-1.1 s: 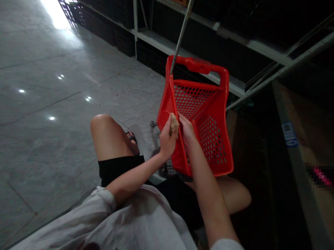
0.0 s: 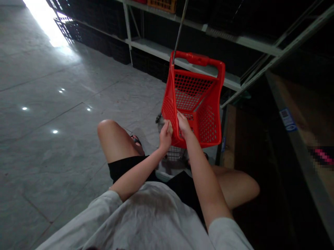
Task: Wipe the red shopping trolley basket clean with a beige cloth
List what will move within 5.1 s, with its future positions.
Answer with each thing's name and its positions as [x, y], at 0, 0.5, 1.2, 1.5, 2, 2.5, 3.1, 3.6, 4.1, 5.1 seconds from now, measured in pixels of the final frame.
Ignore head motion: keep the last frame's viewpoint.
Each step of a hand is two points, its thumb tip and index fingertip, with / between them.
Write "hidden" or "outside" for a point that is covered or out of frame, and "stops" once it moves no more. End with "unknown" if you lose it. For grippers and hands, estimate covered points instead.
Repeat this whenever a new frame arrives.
beige cloth: hidden [169, 129] [176, 124] [189, 136] [222, 147] [222, 142] [214, 137] [217, 139] [205, 140] [208, 131]
right hand: [176, 112]/[173, 109] [177, 111]/[175, 108] [195, 118]/[189, 116] [203, 121]/[194, 118] [220, 146]/[225, 144] [216, 142]/[220, 139] [207, 140]/[210, 136] [212, 142]/[216, 138] [200, 141]/[205, 138] [208, 135]/[204, 130]

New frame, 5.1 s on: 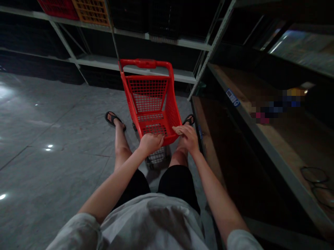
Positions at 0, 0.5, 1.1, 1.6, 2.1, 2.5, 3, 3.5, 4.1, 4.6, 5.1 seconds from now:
red shopping trolley: [152, 106] [149, 112] [151, 108] [150, 110] [149, 112] [150, 112] [153, 112] [154, 113] [155, 107] [155, 103] [158, 106]
beige cloth: [178, 130] [161, 131] [173, 101] [160, 125] [178, 96] [166, 118] [174, 120] [176, 121] [173, 122] [175, 130] [175, 147]
left hand: [163, 137]/[159, 139] [139, 138]/[134, 144] [156, 140]/[148, 142] [155, 137]/[152, 137] [144, 139]/[143, 138] [145, 139]/[143, 139] [149, 145]/[147, 142] [159, 153]/[160, 142] [145, 139]/[143, 136] [148, 136]/[141, 136] [164, 138]/[159, 138]
right hand: [180, 133]/[174, 130] [165, 132]/[158, 130] [177, 105]/[173, 103] [160, 127]/[155, 123] [177, 96]/[175, 96] [164, 127]/[164, 118] [170, 127]/[173, 119] [174, 125]/[176, 119] [172, 126]/[174, 119] [172, 135]/[173, 130] [177, 142]/[180, 140]

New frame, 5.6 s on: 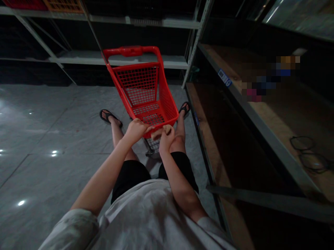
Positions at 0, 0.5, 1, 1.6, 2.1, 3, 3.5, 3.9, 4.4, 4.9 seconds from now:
red shopping trolley: [144, 96] [140, 96] [132, 94] [134, 102] [129, 106] [127, 113] [126, 115] [123, 114] [124, 108] [125, 107]
beige cloth: [161, 132] [168, 129] [158, 137] [173, 130] [158, 135] [166, 119] [184, 120] [162, 122] [115, 127] [151, 110]
left hand: [153, 127]/[146, 130] [160, 125]/[161, 123] [151, 118]/[145, 118] [170, 118]/[165, 116] [135, 114]/[124, 116] [137, 122]/[127, 124] [139, 126]/[129, 127] [123, 130]/[128, 123] [87, 109]/[84, 119] [110, 108]/[101, 115]
right hand: [164, 129]/[166, 127] [167, 127]/[170, 123] [162, 134]/[164, 131] [171, 131]/[175, 127] [160, 130]/[161, 130] [162, 119]/[166, 117] [183, 121]/[185, 117] [158, 128]/[159, 124] [115, 133]/[112, 125] [153, 114]/[153, 107]

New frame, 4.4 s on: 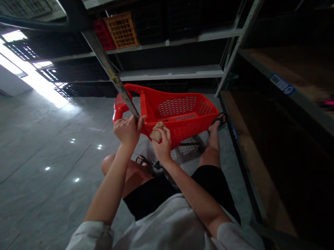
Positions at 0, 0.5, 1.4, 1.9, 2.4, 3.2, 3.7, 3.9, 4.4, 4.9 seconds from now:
red shopping trolley: [167, 117] [168, 116] [171, 111] [171, 114] [172, 115] [164, 109] [157, 109] [156, 113] [159, 113] [160, 115]
beige cloth: [158, 132] [187, 119] [177, 134] [205, 117] [194, 124] [186, 124] [186, 56] [192, 104] [201, 77] [195, 104]
left hand: [142, 116]/[137, 123] [158, 116]/[149, 121] [157, 117]/[146, 121] [157, 117]/[147, 122] [163, 117]/[154, 122] [165, 119]/[169, 115] [182, 119]/[181, 124] [174, 119]/[180, 112] [168, 114]/[168, 110] [179, 115]/[179, 108]
right hand: [157, 137]/[156, 130] [189, 123]/[190, 117] [173, 141]/[175, 135] [206, 121]/[207, 115] [193, 127]/[194, 122] [185, 128]/[184, 116] [198, 25]/outside [192, 99]/[191, 95] [203, 56]/[202, 58] [207, 93]/[205, 80]

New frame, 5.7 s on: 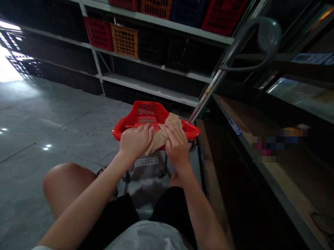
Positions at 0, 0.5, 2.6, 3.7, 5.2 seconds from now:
red shopping trolley: [151, 126] [153, 126] [158, 134] [154, 142] [155, 137]
beige cloth: [164, 133] [195, 127] [196, 138] [180, 146] [174, 142]
left hand: [151, 128]/[147, 128] [150, 126]/[147, 131] [154, 132]/[153, 138] [162, 148]/[159, 154] [160, 138]/[157, 143]
right hand: [171, 139]/[163, 126] [201, 127]/[197, 120] [197, 140]/[193, 131] [182, 139]/[179, 135] [180, 146]/[169, 147]

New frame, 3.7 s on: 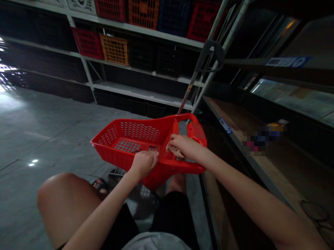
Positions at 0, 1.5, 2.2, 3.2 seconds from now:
red shopping trolley: [149, 147] [150, 142] [155, 139] [156, 140]
beige cloth: [174, 149] [168, 146] [159, 143] [166, 144]
left hand: [157, 153]/[154, 159] [155, 142]/[152, 148] [126, 140]/[123, 145] [127, 147]/[126, 151]
right hand: [176, 142]/[173, 138] [174, 149]/[163, 151] [161, 147]/[159, 138] [167, 151]/[162, 145]

